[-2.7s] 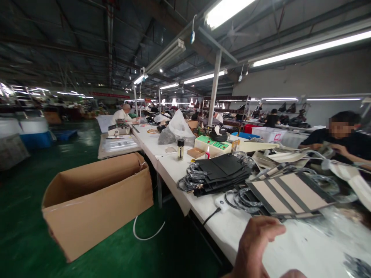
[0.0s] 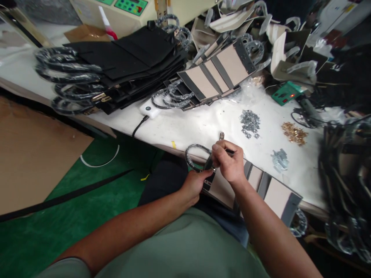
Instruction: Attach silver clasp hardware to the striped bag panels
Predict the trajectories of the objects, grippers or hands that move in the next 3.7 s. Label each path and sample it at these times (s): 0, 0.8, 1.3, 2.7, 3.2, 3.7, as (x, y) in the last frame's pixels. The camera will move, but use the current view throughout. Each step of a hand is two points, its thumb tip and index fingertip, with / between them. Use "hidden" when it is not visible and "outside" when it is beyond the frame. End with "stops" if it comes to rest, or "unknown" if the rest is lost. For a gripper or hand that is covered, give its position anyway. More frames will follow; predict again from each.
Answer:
beige and black striped bag panel: (252, 189) (254, 190) (259, 208) (251, 214) (243, 190) (245, 190)
tape-wrapped hand tool: (220, 157) (226, 158) (288, 171) (241, 179) (246, 144) (251, 149)
left hand: (216, 171)/(214, 171) (215, 171)/(213, 171) (229, 180)/(225, 180) (231, 178)/(232, 169) (225, 150)/(221, 147) (218, 146)/(220, 143)
right hand: (212, 147)/(218, 161) (228, 152)/(231, 166) (281, 163)/(273, 157) (239, 182)/(231, 176) (234, 140)/(238, 140) (230, 157)/(228, 152)

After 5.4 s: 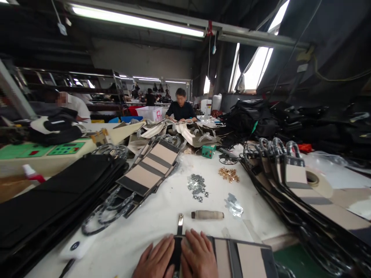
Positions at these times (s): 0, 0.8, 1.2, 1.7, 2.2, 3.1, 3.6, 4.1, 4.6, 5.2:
beige and black striped bag panel: (223, 261) outside outside outside outside (216, 258) (215, 247) (216, 246) (198, 261) outside
left hand: (164, 264)/(178, 242) (173, 267)/(179, 242) (172, 267)/(179, 242) (174, 272)/(178, 244) (175, 273)/(178, 244) (169, 259)/(179, 248) (170, 255)/(178, 248) (169, 255)/(179, 247) (175, 249)/(180, 250) (179, 247)/(182, 247)
right hand: (184, 257)/(179, 246) (223, 218)/(221, 214) (240, 207)/(239, 209) (240, 208)/(242, 208) (176, 250)/(178, 255) (182, 248)/(181, 251) (184, 247)/(182, 250) (181, 250)/(183, 256) (194, 226)/(193, 219) (211, 213)/(208, 209)

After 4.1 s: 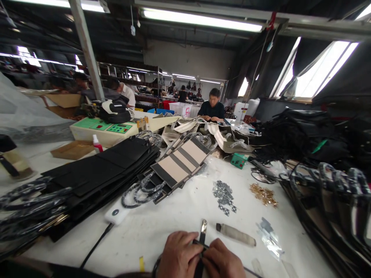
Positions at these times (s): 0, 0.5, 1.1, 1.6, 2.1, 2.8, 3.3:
beige and black striped bag panel: (246, 274) outside outside outside outside outside outside
tape-wrapped hand tool: (236, 235) (231, 232) (240, 242) (223, 253) (211, 248) (205, 246) (205, 254)
left hand: (192, 256)/(202, 253) (199, 253)/(204, 257) (203, 254)/(206, 255) (203, 254)/(205, 255) (197, 253)/(202, 241) (199, 256)/(196, 250) (201, 259)/(198, 250)
right hand: (204, 258)/(204, 263) (222, 239)/(221, 230) (254, 236)/(248, 229) (233, 230)/(234, 249) (209, 237)/(214, 255) (191, 237)/(200, 260) (198, 239)/(204, 260)

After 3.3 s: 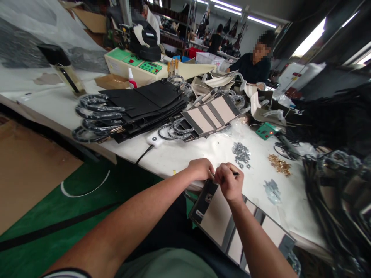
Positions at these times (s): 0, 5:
beige and black striped bag panel: (239, 230) outside
left hand: (215, 180)/(214, 176) (231, 177)/(229, 182)
right hand: (226, 163)/(226, 177) outside

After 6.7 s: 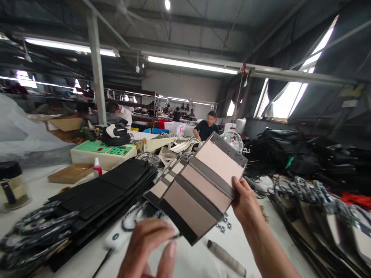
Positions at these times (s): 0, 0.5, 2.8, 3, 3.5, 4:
beige and black striped bag panel: (203, 188) outside outside outside outside outside
right hand: (233, 178)/(233, 177) outside outside outside outside outside

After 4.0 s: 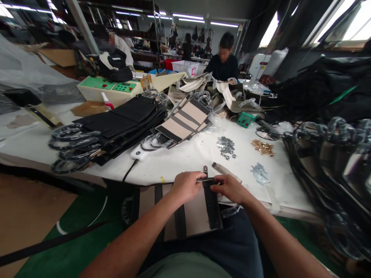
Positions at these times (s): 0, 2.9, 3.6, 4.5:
beige and black striped bag panel: (177, 210) (182, 187) (175, 189) (176, 201)
right hand: (213, 188)/(214, 191) (212, 187)/(205, 179) (234, 154)/(233, 153) (225, 180)/(224, 179)

